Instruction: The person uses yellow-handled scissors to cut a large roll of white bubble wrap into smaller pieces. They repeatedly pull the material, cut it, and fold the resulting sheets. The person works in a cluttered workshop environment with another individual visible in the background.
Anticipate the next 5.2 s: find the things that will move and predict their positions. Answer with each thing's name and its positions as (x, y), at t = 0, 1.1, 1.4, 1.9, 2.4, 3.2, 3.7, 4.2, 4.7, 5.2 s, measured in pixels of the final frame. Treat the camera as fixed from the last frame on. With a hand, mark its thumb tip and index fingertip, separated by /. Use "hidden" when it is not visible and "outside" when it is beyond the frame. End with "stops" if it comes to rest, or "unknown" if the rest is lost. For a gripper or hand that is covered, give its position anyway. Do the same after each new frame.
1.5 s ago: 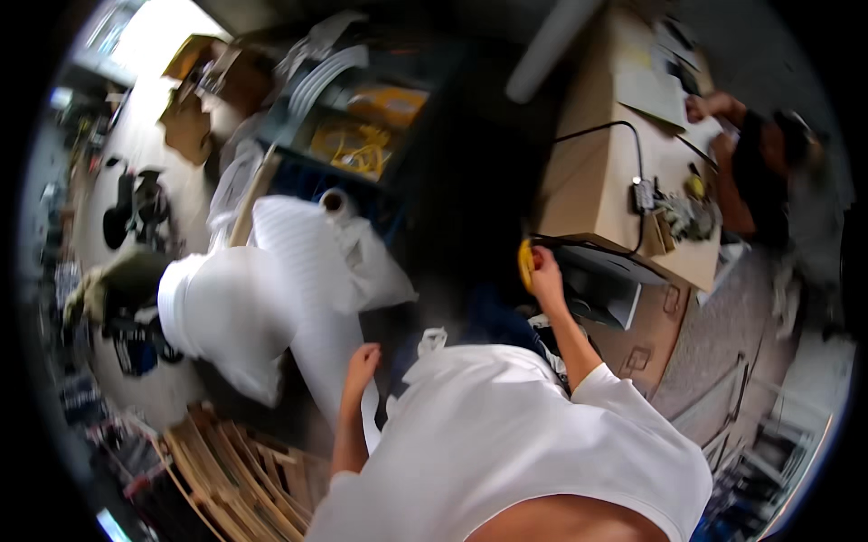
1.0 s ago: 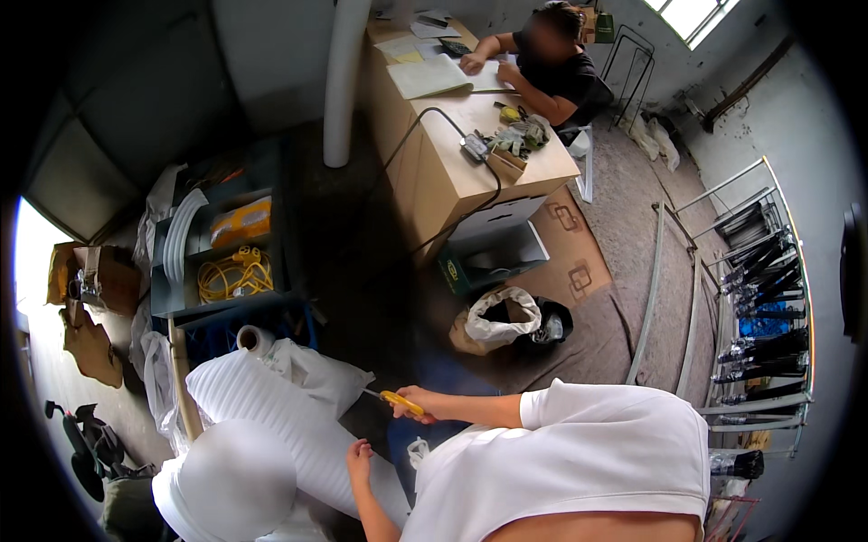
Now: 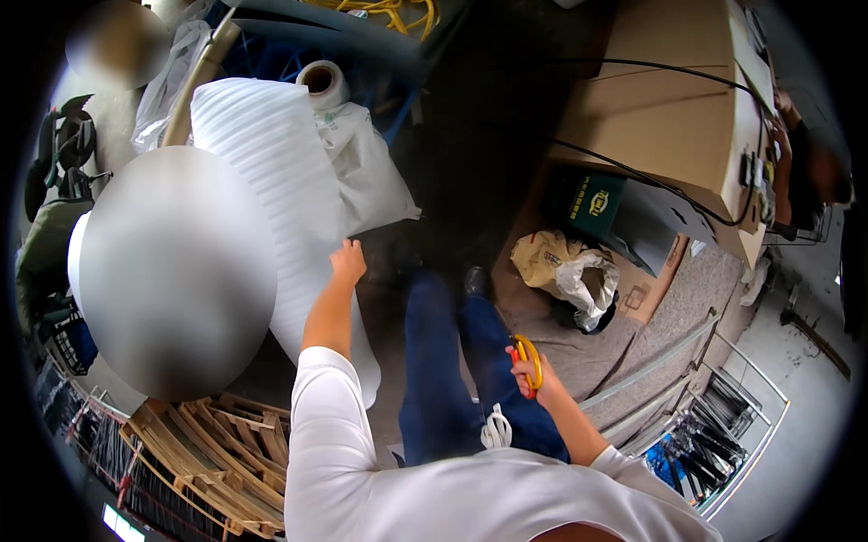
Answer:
yellow-handled scissors: (525, 360) (388, 274) (357, 295) (442, 313) (575, 480) (621, 270) (642, 237) (634, 331) (615, 379) (638, 434)
large white foam wrap sheet: (292, 217) (266, 240) (231, 283) (203, 395) outside (446, 290) (492, 312) (500, 309) (489, 355) (457, 291)
left hand: (357, 257)/(355, 245) (232, 240)/(235, 242) (143, 302)/(145, 304) unknown
right hand: (515, 369)/(510, 352) (387, 274)/(377, 269) (355, 308)/(348, 286) (437, 326)/(422, 306) outside/(403, 537) (614, 280)/(620, 264) (632, 252)/(641, 227) (625, 342)/(622, 331) (617, 383)/(628, 366) (618, 438)/(625, 438)

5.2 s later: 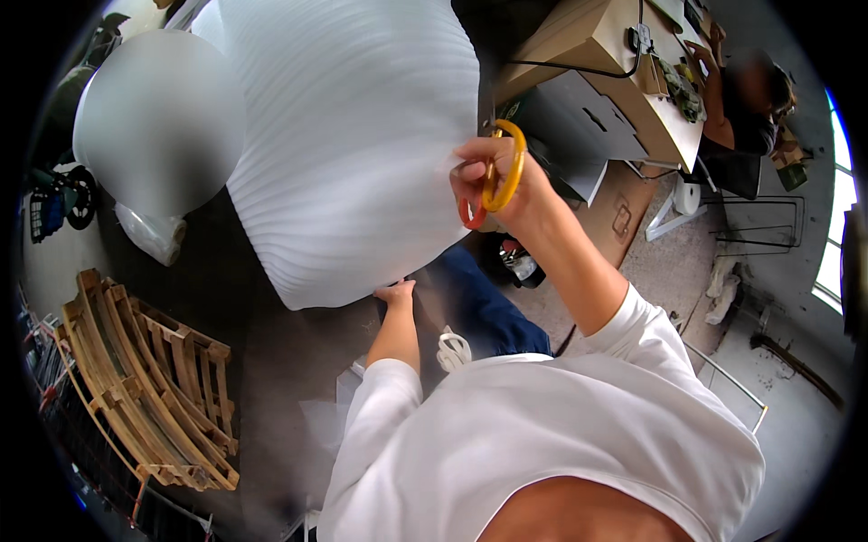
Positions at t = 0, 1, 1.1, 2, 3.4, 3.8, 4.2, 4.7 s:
yellow-handled scissors: (494, 156) (514, 347) (497, 359) (391, 356) (350, 359) (346, 360) (341, 360) (331, 340)
large white foam wrap sheet: (355, 149) (368, 201) (361, 193) (354, 225) (318, 197) (313, 196) (306, 201) (302, 203)
left hand: (369, 285)/(382, 272) (375, 316)/(379, 319) (375, 316)/(379, 320) (372, 332)/(374, 335) (339, 329)/(342, 333) (335, 331)/(340, 335) (331, 337)/(334, 338) (322, 348)/(323, 351)
right hand: (460, 153)/(472, 156) (503, 353)/(501, 343) (490, 358)/(488, 350) (381, 357)/(386, 353) (340, 353)/(342, 361) (335, 354)/(338, 357) (333, 353)/(334, 360) (322, 331)/(324, 345)

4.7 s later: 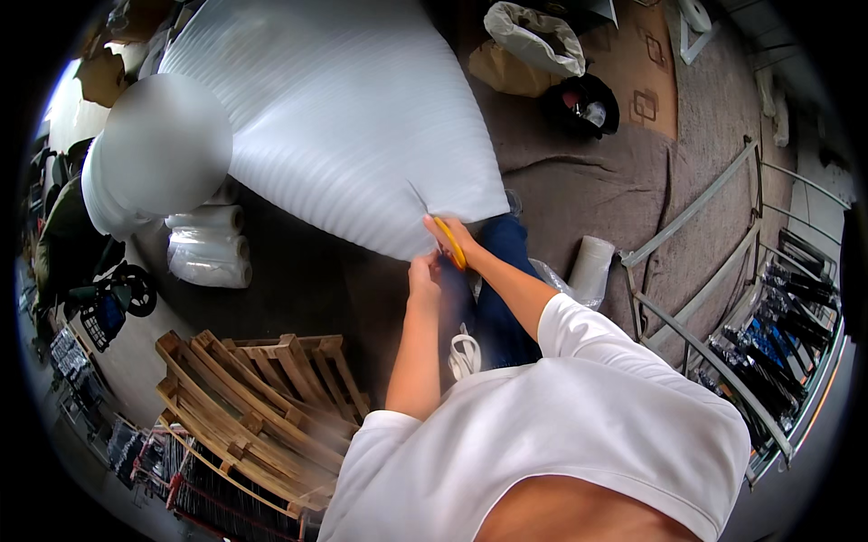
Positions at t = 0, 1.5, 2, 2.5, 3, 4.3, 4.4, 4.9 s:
yellow-handled scissors: (439, 226) (368, 130) (350, 122) (343, 114) (349, 94) (320, 65) (316, 61) (298, 50)
large white foam wrap sheet: (346, 122) (337, 91) (337, 91) (322, 62) (312, 68) (278, 60) (273, 60) (269, 53)
left hand: (433, 247)/(436, 250) (394, 205)/(350, 194) (338, 117)/(323, 94) (321, 109)/(321, 94) (330, 106)/(329, 96) (318, 123)/(316, 109) stops
right hand: (424, 218)/(434, 239) (360, 138)/(363, 141) (341, 119)/(347, 125) (335, 120)/(330, 125) (332, 77)/(341, 112) (309, 59)/(319, 79) (305, 57)/(315, 74) (288, 49)/(298, 60)

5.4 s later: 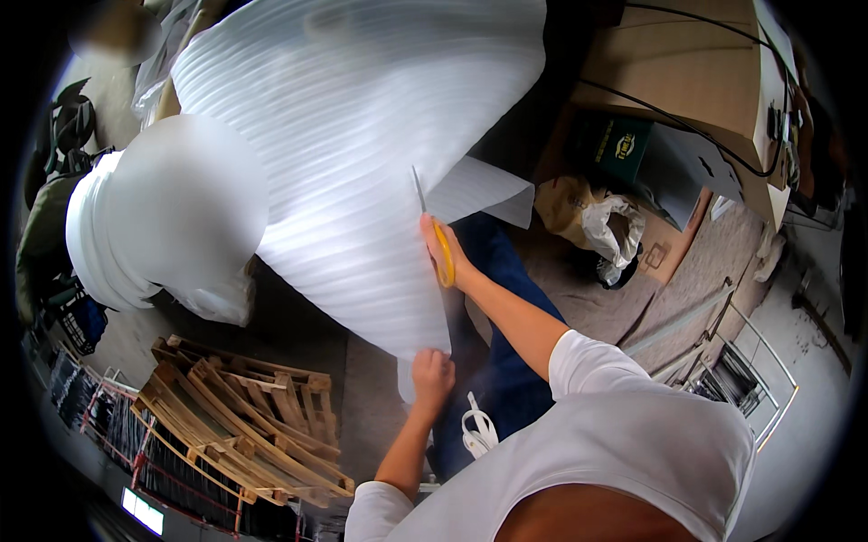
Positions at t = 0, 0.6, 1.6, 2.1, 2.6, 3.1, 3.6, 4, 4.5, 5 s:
yellow-handled scissors: (433, 230) (429, 152) (416, 137) (403, 141) (374, 106) (334, 101) (316, 40) outside outside outside
large white foam wrap sheet: (366, 163) (367, 135) (364, 95) (347, 105) (324, 131) (305, 142) (271, 89) (262, 57) stops
left hand: (444, 362)/(444, 359) (455, 384)/(451, 384) (393, 190)/(381, 153) (374, 238)/(373, 198) (348, 290)/(341, 253) (330, 315)/(312, 289) (348, 184)/(292, 177) (297, 15)/outside (304, 20)/outside (307, 35)/outside
right hand: (424, 215)/(424, 238) (417, 131)/(418, 159) (400, 129)/(403, 143) (389, 123)/(390, 150) (359, 91)/(366, 114) (318, 98)/(326, 109) (302, 44)/(303, 49) outside/(313, 6) outside/(312, 16) outside

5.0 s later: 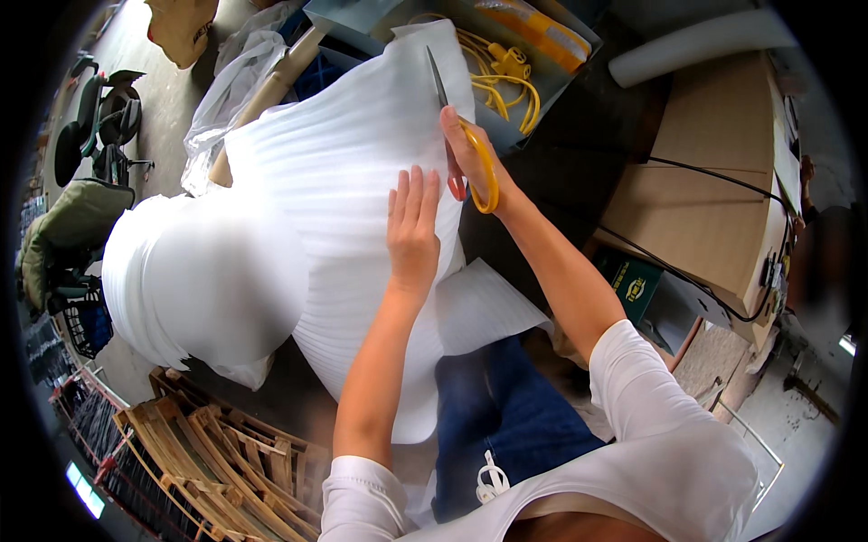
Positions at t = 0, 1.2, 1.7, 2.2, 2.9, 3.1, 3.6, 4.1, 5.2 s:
yellow-handled scissors: (458, 135) (461, 126) (428, 92) (466, 179) (713, 172) (741, 263) (769, 300) (776, 289) (801, 319)
large white foam wrap sheet: (369, 217) (344, 230) (305, 238) (295, 289) (433, 304) (513, 316) (500, 284) hidden hidden
left hand: (416, 208)/(432, 172) (375, 92)/(370, 54) (381, 104)/(376, 62) (389, 130)/(395, 88) (387, 138)/(392, 117) (405, 125)/(426, 122) (387, 139)/(385, 137) (787, 163)/(780, 146) unknown
right hand: (450, 109)/(447, 147) (483, 139)/(438, 181) (500, 100)/(437, 159) (518, 145)/(449, 204) (581, 150)/(543, 172) (663, 247)/(672, 233) (737, 296)/(747, 293) (741, 288)/(752, 281) unknown

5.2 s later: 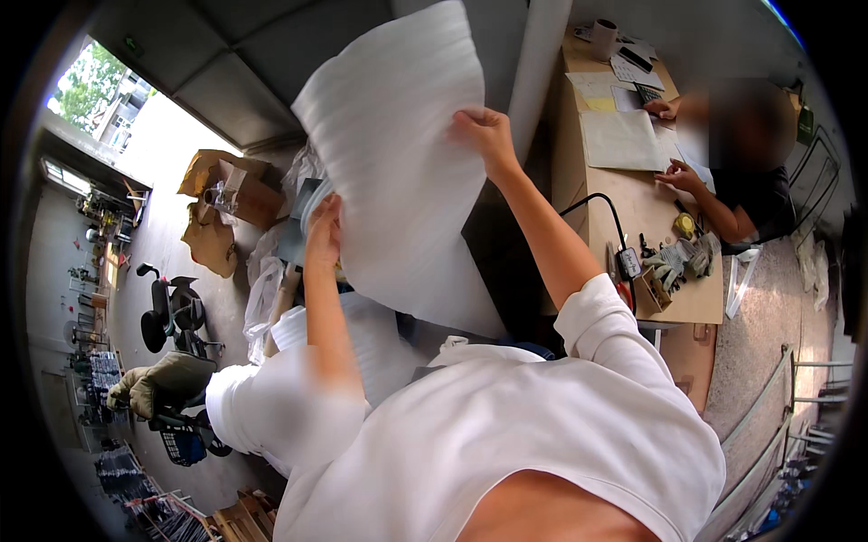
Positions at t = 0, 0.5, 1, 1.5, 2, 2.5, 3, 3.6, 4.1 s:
cut piece of white foam wrap: (400, 183) (387, 152) (238, 160) (407, 251) (457, 278) (430, 268) (354, 254) (480, 245) (460, 238)
small white foam scrap: hidden hidden hidden hidden hidden (494, 194) (621, 342) hidden hidden
left hand: (316, 193)/(332, 187) (272, 91)/(270, 93) (183, 9)/(183, 2) (452, 139)/(433, 135) (468, 145)/(450, 155) (437, 113)/(424, 129) (340, 75)/(338, 78) (441, 151)/(432, 157) (473, 131)/(465, 142)
right hand: (456, 114)/(452, 117) (520, 115)/(549, 101) (321, 350)/(295, 305) (469, 160)/(472, 148) (470, 156)/(471, 151) (522, 195)/(519, 195) (619, 310)/(614, 305) (571, 151)/(563, 142) (497, 140)/(496, 134)

